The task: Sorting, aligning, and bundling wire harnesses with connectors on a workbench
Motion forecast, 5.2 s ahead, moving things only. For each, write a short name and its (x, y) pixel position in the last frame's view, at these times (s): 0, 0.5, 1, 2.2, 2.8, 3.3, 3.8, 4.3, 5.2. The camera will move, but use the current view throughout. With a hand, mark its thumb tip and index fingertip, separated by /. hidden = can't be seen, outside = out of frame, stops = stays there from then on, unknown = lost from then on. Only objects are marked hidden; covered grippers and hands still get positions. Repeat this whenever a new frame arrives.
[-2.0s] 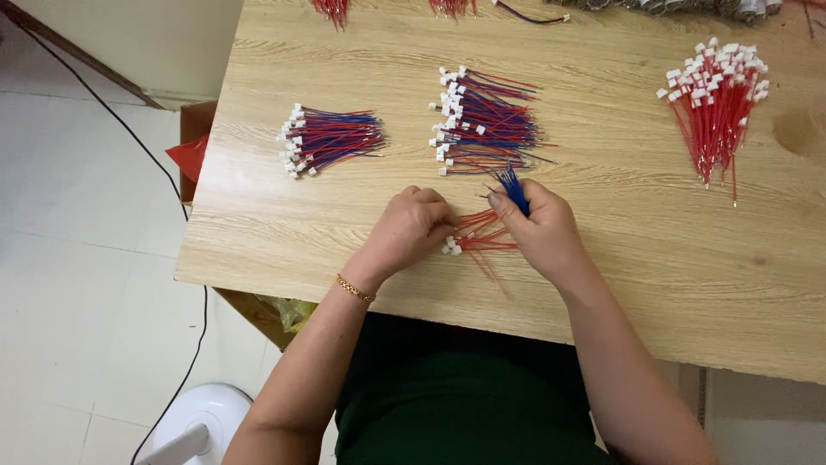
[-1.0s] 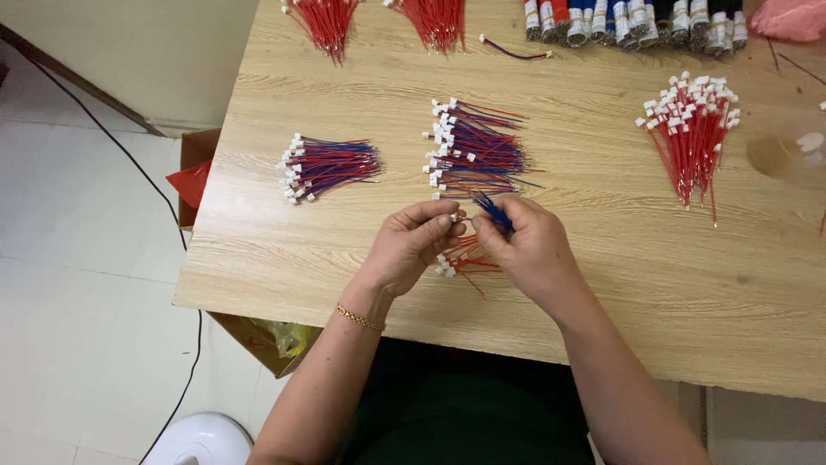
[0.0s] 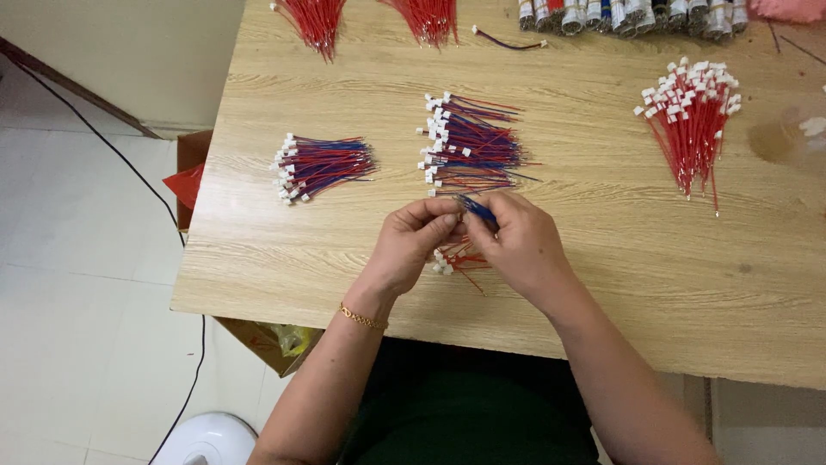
bundle of blue wires: (479, 211) (553, 166) (495, 210) (489, 211) (488, 212) (551, 167) (500, 198) (488, 205) (499, 204)
red wire with white connector: (460, 221) (463, 192) hidden hidden hidden hidden hidden hidden hidden
red wire with white connector: hidden hidden (450, 237) (454, 219) (461, 221) (474, 190) hidden hidden hidden
red wire with white connector: hidden hidden hidden hidden hidden hidden (473, 229) (468, 212) (470, 211)
left hand: (453, 219)/(458, 206) (418, 219)/(429, 197) (424, 240)/(430, 233) (442, 215)/(453, 207) (447, 220)/(456, 210) (452, 186)/(459, 176) (464, 226)/(464, 216) (461, 217)/(461, 203) (463, 212)/(465, 206)
right hand: (465, 215)/(471, 209) (546, 171)/(536, 172) (481, 213)/(479, 213) (470, 217)/(473, 218) (473, 219)/(479, 220) (533, 164)/(524, 170) (488, 201)/(488, 203) (475, 208)/(473, 209) (480, 212)/(480, 208)

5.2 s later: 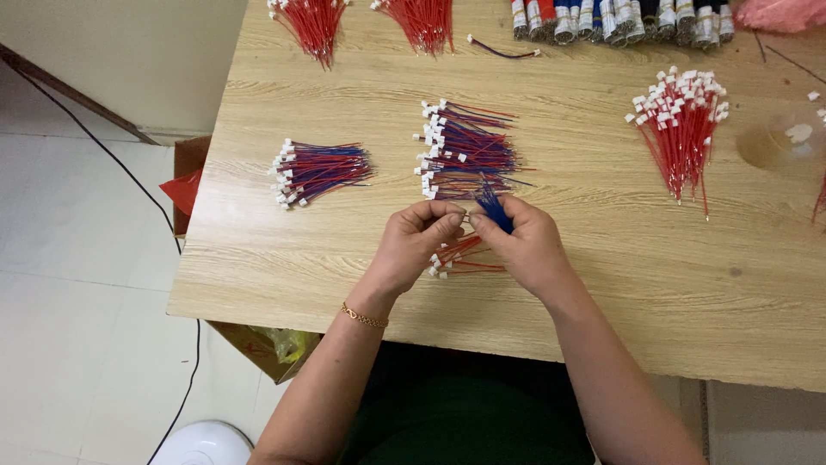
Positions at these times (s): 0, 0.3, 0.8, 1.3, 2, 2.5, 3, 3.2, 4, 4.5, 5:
bundle of blue wires: (494, 211) (496, 209) (487, 213) (489, 214) (565, 174) (484, 208) (477, 217) (471, 219) (491, 217) stops
red wire with white connector: hidden hidden hidden hidden hidden (458, 242) (458, 231) (457, 221) (453, 220) (456, 221) (458, 224)
left hand: (459, 218)/(461, 212) (449, 213)/(454, 204) (446, 216)/(453, 206) (450, 219)/(455, 208) (434, 209)/(440, 188) (440, 244)/(439, 238) (446, 233)/(454, 223) (451, 223)/(454, 213) (441, 216)/(454, 206) stops
right hand: (476, 219)/(476, 214) (474, 211)/(476, 205) (469, 214)/(473, 213) (472, 218)/(476, 214) (553, 179)/(544, 181) (481, 219)/(476, 218) (474, 223)/(473, 225) (469, 225)/(467, 227) (472, 220)/(477, 215) stops

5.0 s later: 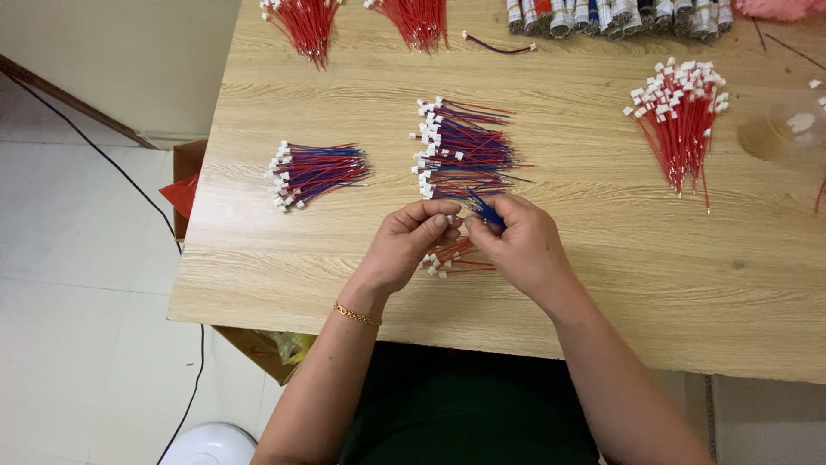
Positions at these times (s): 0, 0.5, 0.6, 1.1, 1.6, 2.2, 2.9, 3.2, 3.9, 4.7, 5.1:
bundle of blue wires: (487, 213) (482, 206) (504, 188) (492, 196) (470, 207) (493, 212) (490, 211) (492, 206) (495, 214) (486, 212) (486, 212)
red wire with white connector: (456, 221) (460, 214) (469, 194) hidden hidden hidden hidden hidden hidden hidden hidden
red wire with white connector: hidden hidden hidden (454, 234) (456, 213) stops
left hand: (440, 219)/(452, 208) (451, 211)/(458, 200) (450, 197)/(456, 187) (440, 237)/(442, 227) (447, 217)/(453, 206) (448, 212)/(455, 204) stops
right hand: (466, 221)/(471, 213) (467, 208)/(471, 205) (495, 189)/(492, 195) (489, 201)/(480, 206) (471, 215)/(468, 219) (469, 212)/(474, 210) (467, 214)/(469, 210) (475, 201)/(471, 213) (472, 217)/(477, 211) (470, 222)/(474, 211) (465, 216)/(472, 210)

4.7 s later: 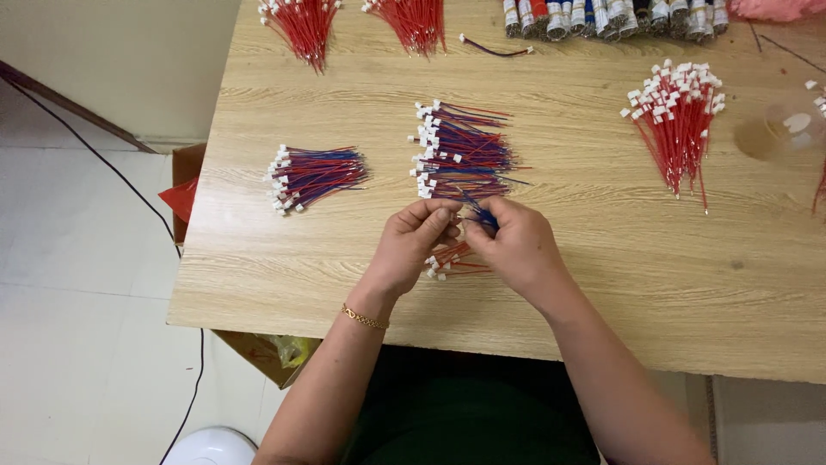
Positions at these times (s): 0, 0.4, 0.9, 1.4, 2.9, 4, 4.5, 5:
bundle of blue wires: (484, 216) (484, 215) (490, 195) (533, 203) (493, 225) (490, 223) stops
red wire with white connector: hidden hidden hidden (447, 260) (459, 229) (449, 221) stops
left hand: (444, 211)/(454, 205) (447, 211)/(456, 206) (445, 198)/(451, 192) (442, 271)/(439, 254) (449, 228)/(451, 220) (436, 214)/(448, 208) stops
right hand: (469, 225)/(472, 215) (463, 220)/(470, 214) (481, 203)/(476, 203) (529, 202)/(521, 205) (477, 219)/(472, 218) (470, 227)/(474, 227) stops

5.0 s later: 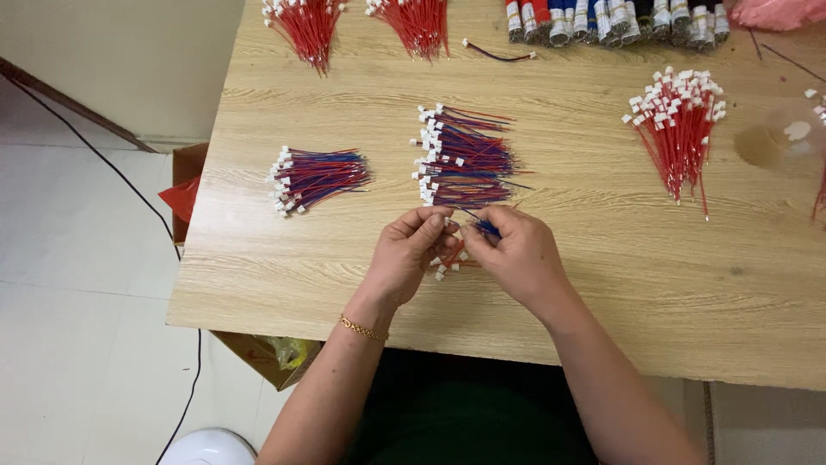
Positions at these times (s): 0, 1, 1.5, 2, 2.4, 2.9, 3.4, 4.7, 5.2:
bundle of blue wires: (485, 226) (577, 170) (531, 208) (519, 220) (511, 221) (493, 220) (494, 220) (463, 222) (481, 223)
red wire with white connector: (452, 223) (471, 200) hidden hidden hidden hidden hidden hidden hidden
red wire with white connector: hidden hidden (480, 234) (479, 225) (470, 223) (457, 219) (460, 218) hidden hidden
left hand: (439, 216)/(449, 211) (433, 185)/(438, 180) (473, 263)/(466, 249) (471, 254)/(468, 248) (461, 228)/(463, 215) (448, 217)/(454, 204) (452, 218)/(456, 205) (444, 250)/(443, 241) (448, 231)/(456, 220)
right hand: (468, 231)/(473, 229) (556, 164)/(550, 174) (517, 204)/(516, 208) (502, 220)/(500, 218) (489, 220)/(491, 214) (476, 220)/(479, 216) (472, 220)/(477, 220) (462, 228)/(461, 223) (473, 226)/(468, 220)

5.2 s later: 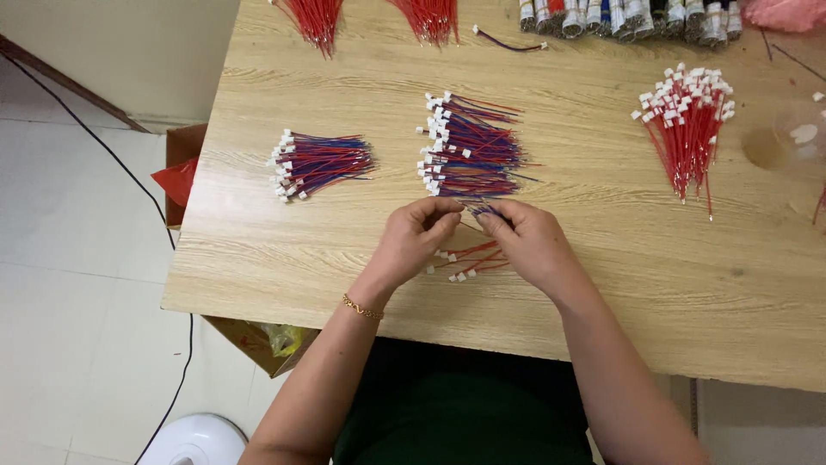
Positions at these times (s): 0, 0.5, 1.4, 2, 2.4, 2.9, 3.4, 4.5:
bundle of blue wires: (488, 212) (501, 211) (498, 213) (516, 181) (524, 193) (505, 215) (490, 217) (490, 217)
red wire with white connector: (469, 225) (473, 216) (465, 218) (479, 202) hidden hidden hidden hidden
red wire with white connector: hidden hidden hidden hidden (468, 249) (461, 220) stops
left hand: (454, 219)/(461, 209) (465, 216)/(467, 208) (454, 215)/(462, 207) (454, 195)/(460, 185) (443, 259)/(448, 242) (443, 227)/(449, 213) (448, 216)/(459, 208) (450, 216)/(458, 209)
right hand: (481, 214)/(475, 209) (482, 219)/(483, 213) (479, 219)/(485, 220) (506, 178)/(499, 185) (514, 197)/(516, 181) (483, 215)/(484, 209) (474, 218)/(479, 213) (475, 217)/(481, 219)

